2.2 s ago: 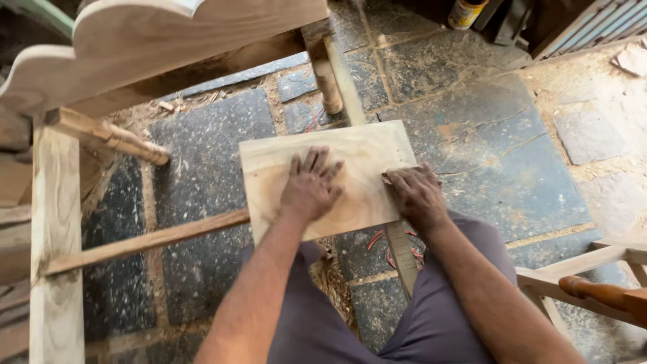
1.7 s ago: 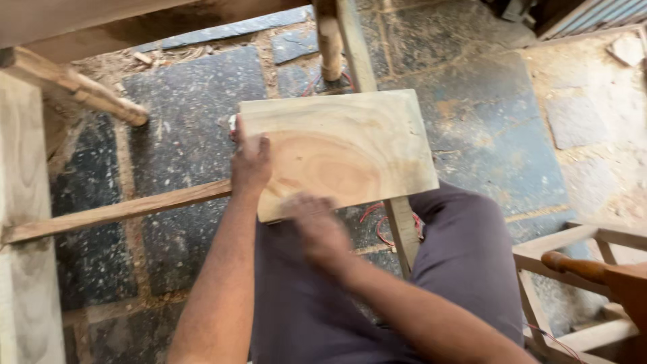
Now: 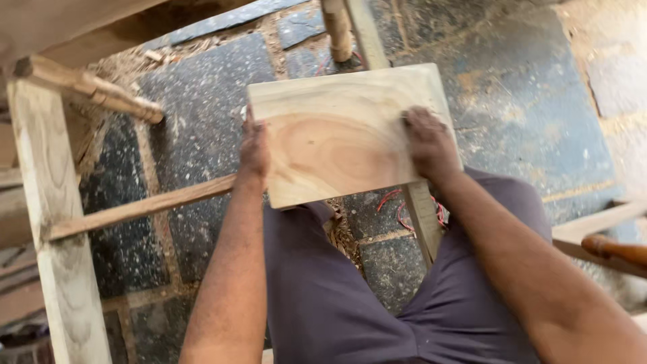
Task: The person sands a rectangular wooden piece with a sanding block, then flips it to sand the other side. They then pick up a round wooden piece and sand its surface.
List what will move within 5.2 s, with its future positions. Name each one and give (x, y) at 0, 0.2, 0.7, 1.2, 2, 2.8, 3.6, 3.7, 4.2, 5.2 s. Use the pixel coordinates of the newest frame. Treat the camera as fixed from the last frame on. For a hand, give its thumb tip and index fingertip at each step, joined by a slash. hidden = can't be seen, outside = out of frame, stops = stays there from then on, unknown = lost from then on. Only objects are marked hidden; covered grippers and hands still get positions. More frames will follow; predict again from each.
rectangular wooden board: (351, 133) (360, 137) (357, 140) (339, 144) (336, 137) (336, 141) (327, 140) (324, 142) (322, 142) (319, 141)
dark sandpaper block: (407, 121) hidden hidden hidden hidden hidden hidden (439, 165) (431, 198) (424, 190)
left hand: (261, 118)/(247, 103) (266, 123)/(252, 107) (267, 137)/(258, 130) (263, 136)/(234, 123) (342, 148)/(328, 108) (352, 150)/(338, 109) (356, 150)/(343, 111) (354, 150)/(342, 111) (343, 153)/(329, 111) (357, 162)/(341, 111)
right hand: (397, 148)/(386, 116) (331, 181)/(321, 158) (330, 147)/(321, 126) (383, 132)/(377, 105) (385, 160)/(402, 134) (383, 178)/(384, 168) (425, 154)/(427, 152) (453, 145)/(454, 149) (468, 153)/(447, 167) (465, 182)/(430, 177)

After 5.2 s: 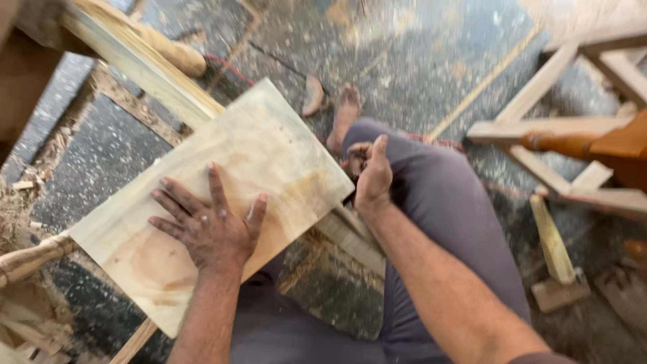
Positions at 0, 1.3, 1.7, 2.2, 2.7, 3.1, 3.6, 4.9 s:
rectangular wooden board: (214, 205) (214, 205) (215, 202) (219, 181) (238, 188) (239, 191) (237, 186) (244, 176)
dark sandpaper block: (352, 167) hidden hidden (298, 143) (311, 140) (300, 159) (290, 156) hidden
left hand: (265, 202)/(213, 165) (273, 188)/(217, 150) (268, 185)/(218, 151) (191, 175)/(140, 169) (186, 211)/(124, 213) (187, 208)/(130, 204) (180, 202)/(119, 197) (174, 195)/(132, 186)
right hand: (385, 137)/(351, 150) (401, 146)/(360, 162) (410, 112)/(371, 121) (290, 144)/(302, 139) (298, 122)/(305, 117) (280, 136)/(279, 129) (274, 140)/(267, 130) (242, 116)/(239, 116)

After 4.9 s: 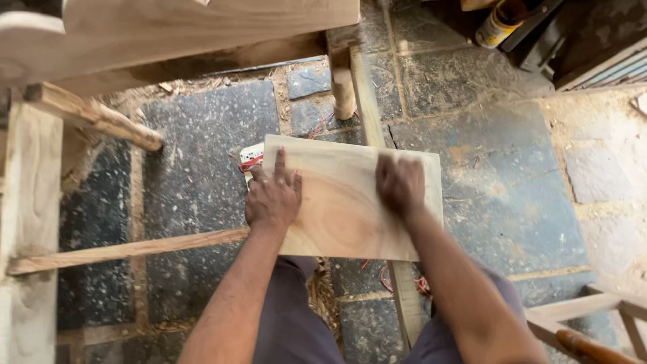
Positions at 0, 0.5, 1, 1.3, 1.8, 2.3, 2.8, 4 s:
rectangular wooden board: (349, 200) (343, 205) (338, 209) (342, 209) (345, 205) (345, 202) (346, 190) (343, 198)
left hand: (297, 174)/(278, 147) (290, 182)/(270, 156) (285, 184)/(265, 156) (287, 179)/(267, 151) (293, 173)/(272, 145) (296, 170)/(276, 143) (326, 167)/(309, 141) (329, 167)/(310, 135)
right hand: (382, 166)/(380, 164) (396, 189)/(400, 182) (411, 199)/(417, 191) (405, 172)/(408, 165) (401, 145)/(404, 140) (360, 126)/(363, 120) (379, 174)/(390, 157) (390, 215)/(403, 185)

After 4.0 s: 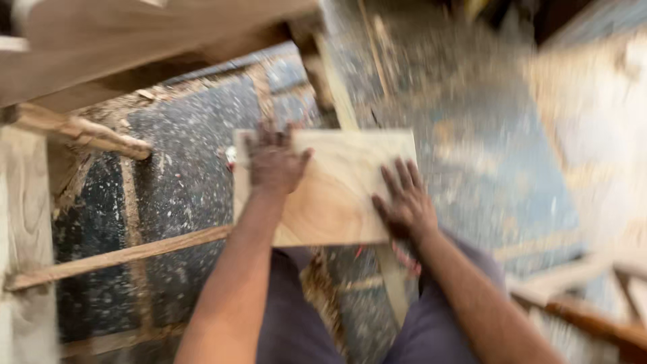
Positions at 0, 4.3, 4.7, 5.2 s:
rectangular wooden board: (326, 186) (344, 167) (338, 190) (341, 188)
left hand: (308, 156)/(286, 127) (374, 153)/(353, 123) (350, 186)/(328, 160) (352, 218)/(331, 182)

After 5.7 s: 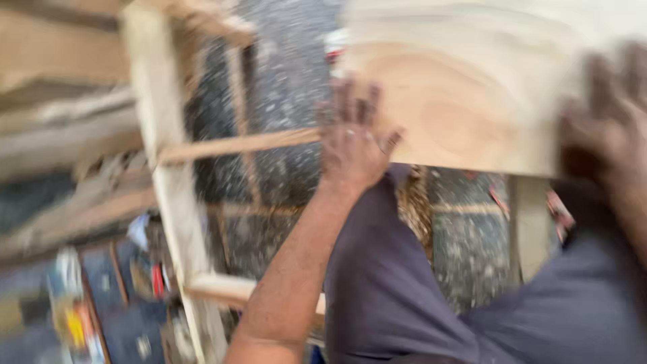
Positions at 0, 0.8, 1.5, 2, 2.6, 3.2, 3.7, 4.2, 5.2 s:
rectangular wooden board: (485, 81) (446, 84) (428, 84) (497, 67) (417, 58) outside outside outside outside
left hand: (421, 123)/(398, 68) (574, 32)/outside (561, 72)/(555, 14) unknown

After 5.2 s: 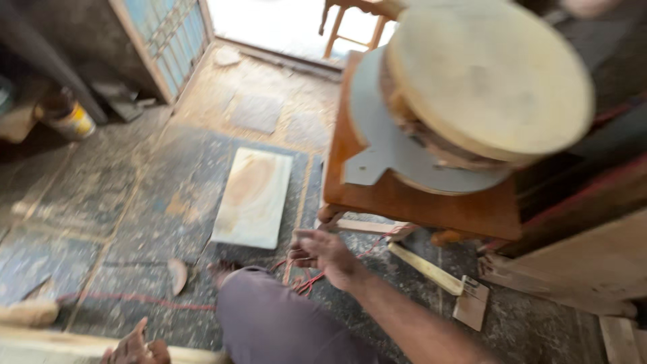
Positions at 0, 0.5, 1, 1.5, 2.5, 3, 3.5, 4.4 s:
round wooden board with handle: (488, 79) (483, 74) (468, 68) (114, 269) outside outside outside outside
right hand: (305, 239)/(295, 234) (503, 130)/(471, 113) (479, 119)/(467, 96) (211, 262)/(198, 263) outside outside outside outside/(78, 351)

